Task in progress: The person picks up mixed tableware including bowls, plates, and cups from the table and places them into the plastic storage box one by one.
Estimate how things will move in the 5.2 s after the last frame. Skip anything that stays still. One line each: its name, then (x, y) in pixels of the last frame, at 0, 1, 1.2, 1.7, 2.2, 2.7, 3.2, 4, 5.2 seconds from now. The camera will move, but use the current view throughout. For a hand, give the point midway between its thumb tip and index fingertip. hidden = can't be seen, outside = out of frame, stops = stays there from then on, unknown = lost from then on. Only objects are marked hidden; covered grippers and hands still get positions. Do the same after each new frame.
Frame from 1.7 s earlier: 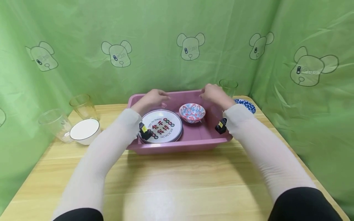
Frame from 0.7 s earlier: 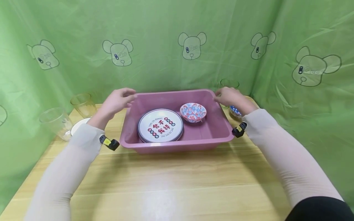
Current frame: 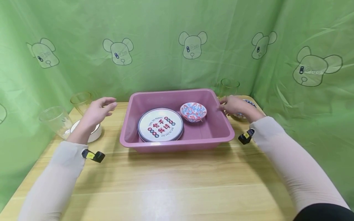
white bowl with dark rim: (90, 132) (90, 132) (90, 132) (90, 132) (90, 130) (89, 130) (90, 130) (92, 127) (105, 105)
left hand: (125, 101) (91, 120) (88, 123) (87, 127) (86, 126) (86, 129) (86, 133) (88, 131) (100, 108)

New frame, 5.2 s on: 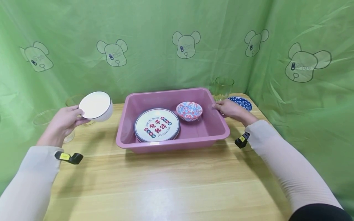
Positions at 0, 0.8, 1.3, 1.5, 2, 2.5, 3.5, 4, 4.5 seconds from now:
white bowl with dark rim: (96, 106) (111, 96) (120, 93) (124, 92) (135, 89) (147, 86) (168, 88) (178, 92) (182, 96)
left hand: (95, 110) (110, 99) (118, 95) (123, 94) (133, 91) (145, 87) (166, 89) (176, 92) (180, 95)
right hand: (220, 107) (220, 108) (222, 108) (221, 104) (213, 92) (205, 85) (196, 80) (195, 84) (199, 90)

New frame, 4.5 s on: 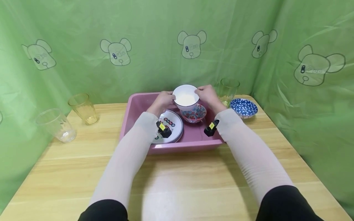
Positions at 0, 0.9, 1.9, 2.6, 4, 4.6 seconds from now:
white bowl with dark rim: (186, 98) (191, 105) (192, 110) stops
left hand: (184, 96) (190, 108) (187, 111) (189, 110) (166, 99) (148, 100)
right hand: (203, 91) (210, 100) (212, 103) (212, 103) (215, 105) (212, 103)

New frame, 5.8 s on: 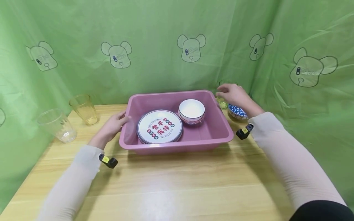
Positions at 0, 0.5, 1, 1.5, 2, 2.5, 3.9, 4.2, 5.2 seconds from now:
blue patterned bowl: (238, 112) (238, 112) (238, 112) (238, 112) (240, 109) (240, 109) (240, 110) (240, 107) (234, 99)
right hand: (224, 91) (239, 91) (251, 95) (260, 99) (262, 105) (258, 111) (258, 112) (257, 108) (252, 98)

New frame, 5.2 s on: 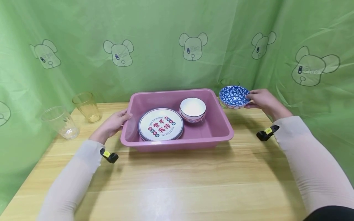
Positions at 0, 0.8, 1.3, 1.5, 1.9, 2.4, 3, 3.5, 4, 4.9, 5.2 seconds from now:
blue patterned bowl: (235, 97) (224, 93) (217, 90) (213, 89) (207, 89) (201, 88) (196, 90) (194, 91) (193, 95) (192, 99) (193, 102)
left hand: (141, 111) (142, 113) (142, 100) (148, 95) (161, 88) (174, 83) (187, 83) (191, 87) (190, 93) (191, 99) (190, 100)
right hand: (253, 97) (243, 91) (235, 89) (231, 88) (225, 87) (220, 88) (214, 89) (212, 91) (210, 93) (211, 98) (211, 101)

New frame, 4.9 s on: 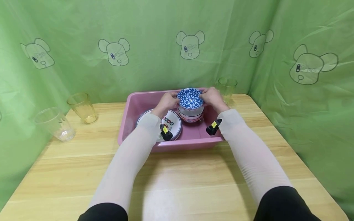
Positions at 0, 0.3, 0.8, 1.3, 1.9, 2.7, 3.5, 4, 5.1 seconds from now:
left hand: (189, 99) (188, 99) (188, 99) (188, 101) (188, 102) (184, 99) (168, 97) (153, 98) (138, 112)
right hand: (209, 97) (209, 100) (210, 102) (210, 102) (212, 105) (212, 103) (214, 100) (217, 98) (237, 82)

